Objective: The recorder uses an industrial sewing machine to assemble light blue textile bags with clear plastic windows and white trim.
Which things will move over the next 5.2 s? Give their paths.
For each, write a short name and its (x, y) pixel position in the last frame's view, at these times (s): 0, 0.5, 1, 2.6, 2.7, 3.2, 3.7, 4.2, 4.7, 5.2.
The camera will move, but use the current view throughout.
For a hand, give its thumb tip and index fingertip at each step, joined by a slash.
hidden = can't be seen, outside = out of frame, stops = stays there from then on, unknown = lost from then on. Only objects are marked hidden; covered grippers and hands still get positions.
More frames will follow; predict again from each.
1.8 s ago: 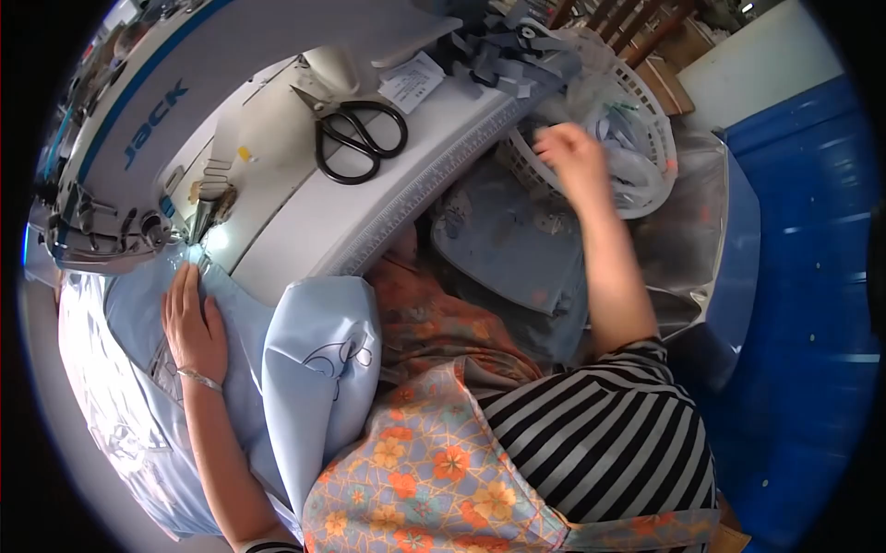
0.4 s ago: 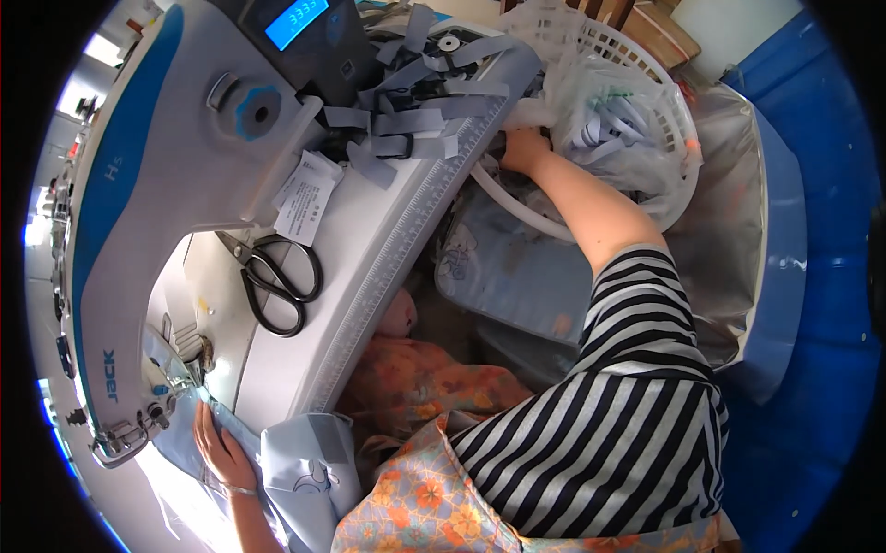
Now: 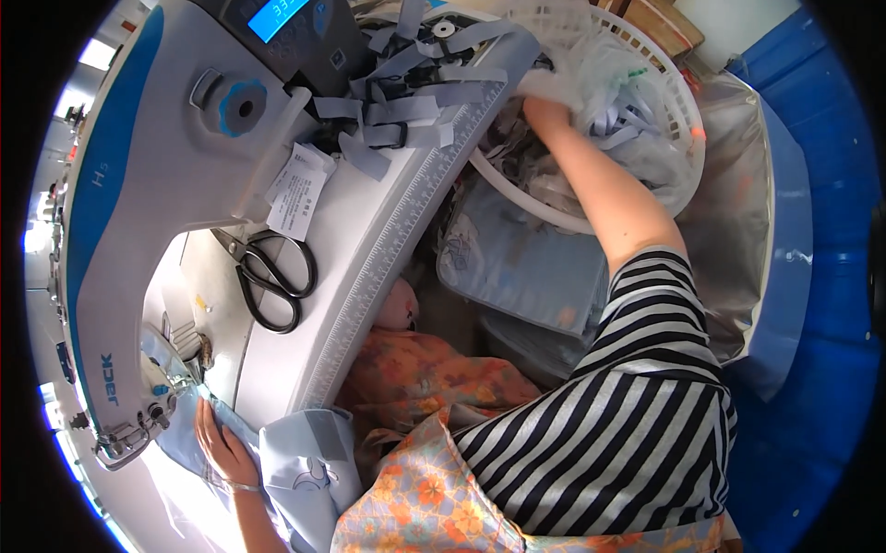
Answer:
light blue printed fabric piece with clear plastic panel: (270, 477) (273, 471) (274, 476) (301, 469) (305, 479) (282, 466) (284, 470) (296, 487) stops
pale lavender fabric strap: hidden hidden hidden hidden hidden hidden (600, 124) (593, 134) (204, 492) (178, 538)
left hand: (222, 428)/(204, 403) (221, 429)/(203, 401) (221, 429)/(204, 402) (229, 423)/(213, 396) (233, 420)/(214, 397) (220, 417)/(205, 391) (220, 421)/(205, 394) (217, 432)/(208, 407) (195, 510)/(205, 498) (174, 531)/(176, 514)
right hand: (528, 103)/(531, 101) (499, 136)/(503, 130) (505, 165)/(498, 150) (603, 175)/(604, 171) (607, 164)/(604, 153) (612, 113)/(617, 113) (589, 113)/(600, 117) (660, 37)/(637, 24) (225, 495)/(215, 463) outside/(169, 548)

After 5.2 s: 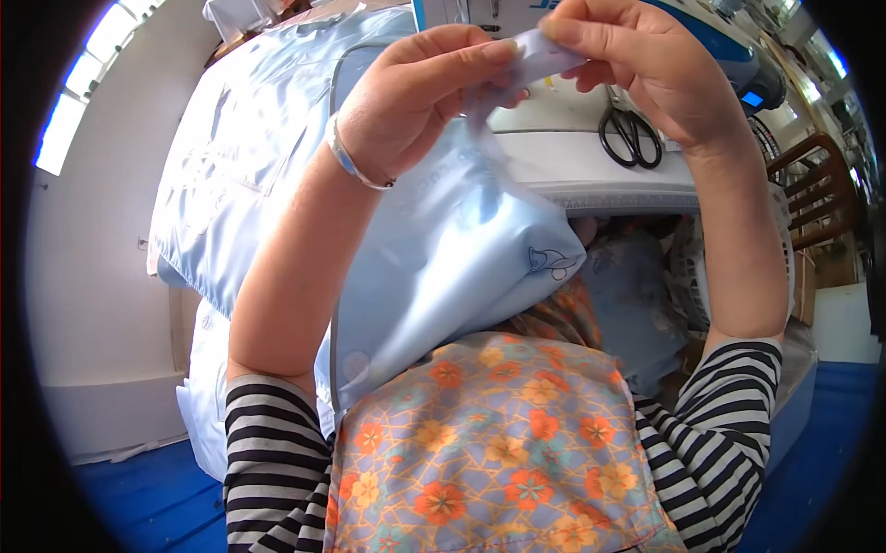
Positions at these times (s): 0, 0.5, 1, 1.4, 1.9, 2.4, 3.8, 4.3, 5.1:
light blue printed fabric piece with clear plastic panel: (408, 235) (408, 235) (383, 190) (403, 229) (410, 232) (411, 238) (412, 224) stops
pale lavender fabric strap: (533, 58) (419, 164) (431, 181) (403, 171) (391, 163) (395, 165) (341, 122) (340, 116) (335, 113)
left hand: (498, 50)/(527, 65) (390, 104)/(401, 98) (486, 206)/(493, 206) (450, 121)/(442, 117) (449, 121)/(442, 114) (448, 120)/(443, 110) (450, 135)/(461, 119) (454, 136)/(463, 117) (450, 129)/(459, 107)
right hand: (539, 4)/(527, 31) (500, 135)/(491, 123) (505, 90)/(493, 92) (493, 155)/(484, 151) (473, 148)/(462, 133) (479, 144)/(467, 133) (485, 169)/(476, 166) (485, 165)/(472, 165) (499, 110)/(491, 98)

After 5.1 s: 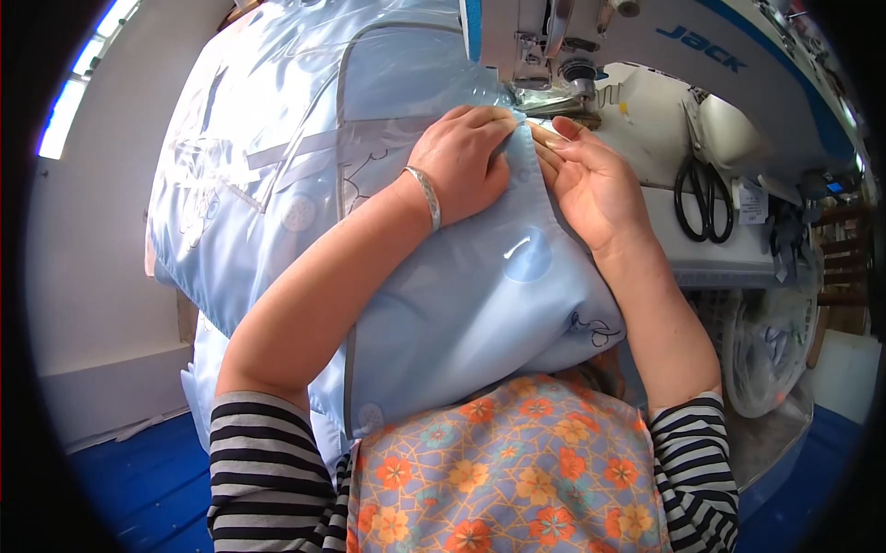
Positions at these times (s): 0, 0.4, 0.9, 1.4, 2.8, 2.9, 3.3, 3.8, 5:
light blue printed fabric piece with clear plastic panel: (436, 263) (437, 259) (439, 261) (431, 254) (446, 265) (443, 265) (446, 232) (377, 241) (344, 262)
pale lavender fabric strap: (339, 140) (331, 133) (338, 123) (347, 114) (365, 91) (365, 91) (365, 91) hidden hidden
left hand: (494, 155)/(509, 125) (500, 154)/(513, 121) (502, 150)/(512, 116) (499, 142)/(514, 116) (501, 177)/(517, 161) (491, 171)/(514, 153) (407, 375)/(444, 298) (248, 222)/(263, 188) (509, 451)/(480, 417)
right hand: (562, 141)/(552, 120) (562, 132)/(550, 110) (566, 144)/(551, 133) (587, 98)/(585, 80) (543, 198)/(527, 183) (537, 192)/(523, 178) (519, 178)/(506, 167) (547, 340)/(520, 295) (414, 353)/(389, 312)

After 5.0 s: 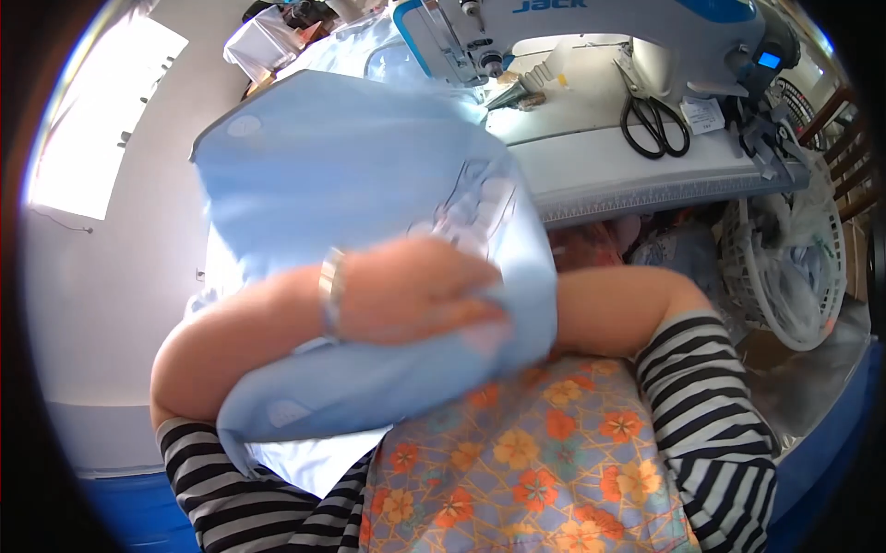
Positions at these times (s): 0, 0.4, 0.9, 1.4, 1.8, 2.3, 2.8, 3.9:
light blue printed fabric piece with clear plastic panel: (367, 200) (384, 235) (416, 241) (425, 231) (433, 239) (432, 236) (412, 217) (408, 203)
left hand: (483, 304)/(467, 296) (512, 354)/(497, 354) (443, 170)/(441, 160) (442, 125)/(440, 126) (475, 149)/(482, 145) (482, 142)/(485, 134) (474, 127)/(485, 116) (441, 102)/(447, 96)
right hand: (432, 293)/(412, 265) (525, 170)/(508, 170) (545, 180)/(523, 156) (517, 169)/(508, 157) (523, 171)/(508, 161) (522, 155)/(507, 148) (505, 143)/(494, 134) (508, 150)/(490, 126)

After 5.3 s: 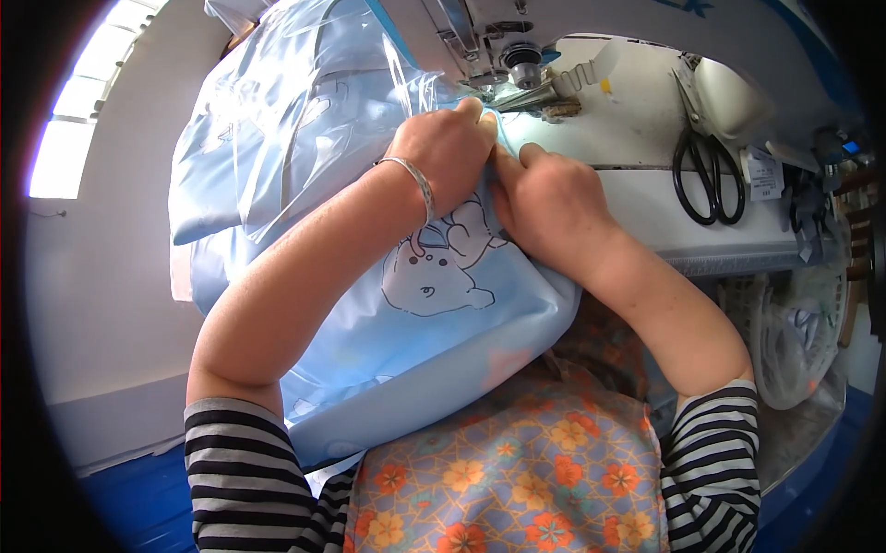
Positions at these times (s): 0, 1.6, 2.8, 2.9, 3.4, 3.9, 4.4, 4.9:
light blue printed fabric piece with clear plastic panel: (381, 270) (379, 283) (311, 205) (313, 209) (375, 264) (377, 266) (373, 279) (399, 290)
left hand: (471, 150)/(474, 136) (469, 162)/(477, 154) (448, 164)/(448, 157) (451, 173)/(449, 161) (428, 160)/(432, 157) (434, 162)/(438, 161) (440, 148)/(450, 139) (477, 187)/(481, 174)
right hand: (503, 184)/(499, 155) (512, 181)/(503, 166) (457, 306)/(448, 260) (491, 322)/(484, 280) (462, 307)/(474, 294) (472, 233)/(456, 184) (481, 217)/(464, 207) (519, 242)/(490, 228)

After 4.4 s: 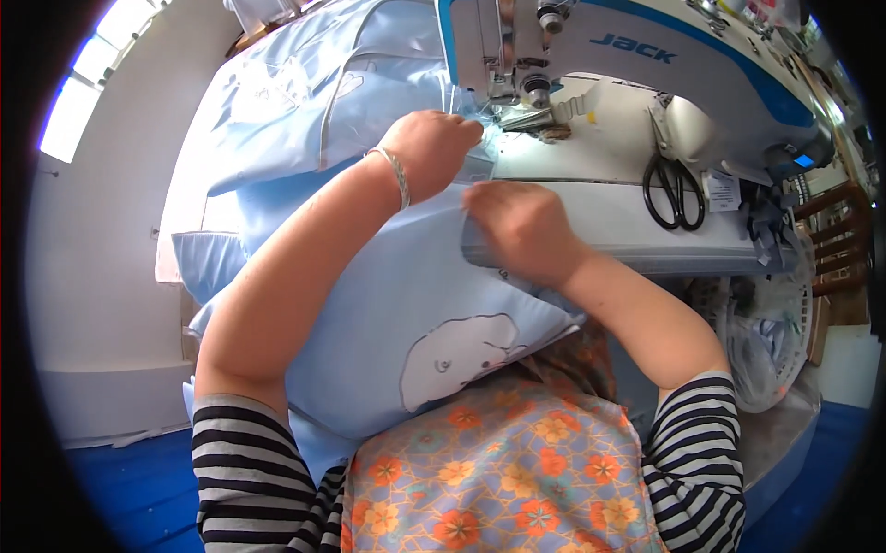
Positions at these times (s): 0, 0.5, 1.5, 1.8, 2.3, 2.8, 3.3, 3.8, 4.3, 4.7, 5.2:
light blue printed fabric piece with clear plastic panel: (381, 263) (403, 277) (403, 258) (409, 250) (387, 249) (385, 282) (394, 264) (384, 265) (387, 255) (416, 276) (414, 284)
left hand: (453, 156)/(461, 149) (479, 193)/(481, 183) (484, 168)/(494, 152) (488, 156)/(490, 147) (414, 375)/(438, 318) (294, 193)/(309, 177) (465, 332)/(478, 327) (352, 140)/(334, 93) (403, 86)/(399, 88) (454, 165)/(455, 147) (458, 160)/(467, 132)
right hand: (484, 214)/(471, 204) (514, 239)/(491, 225) (501, 206)/(487, 196) (506, 189)/(493, 181) (543, 242)/(530, 213) (473, 244)/(458, 228) (568, 216)/(543, 224) (561, 235)/(516, 202) (484, 192)/(475, 166) (481, 211)/(477, 187) (490, 209)/(490, 189)

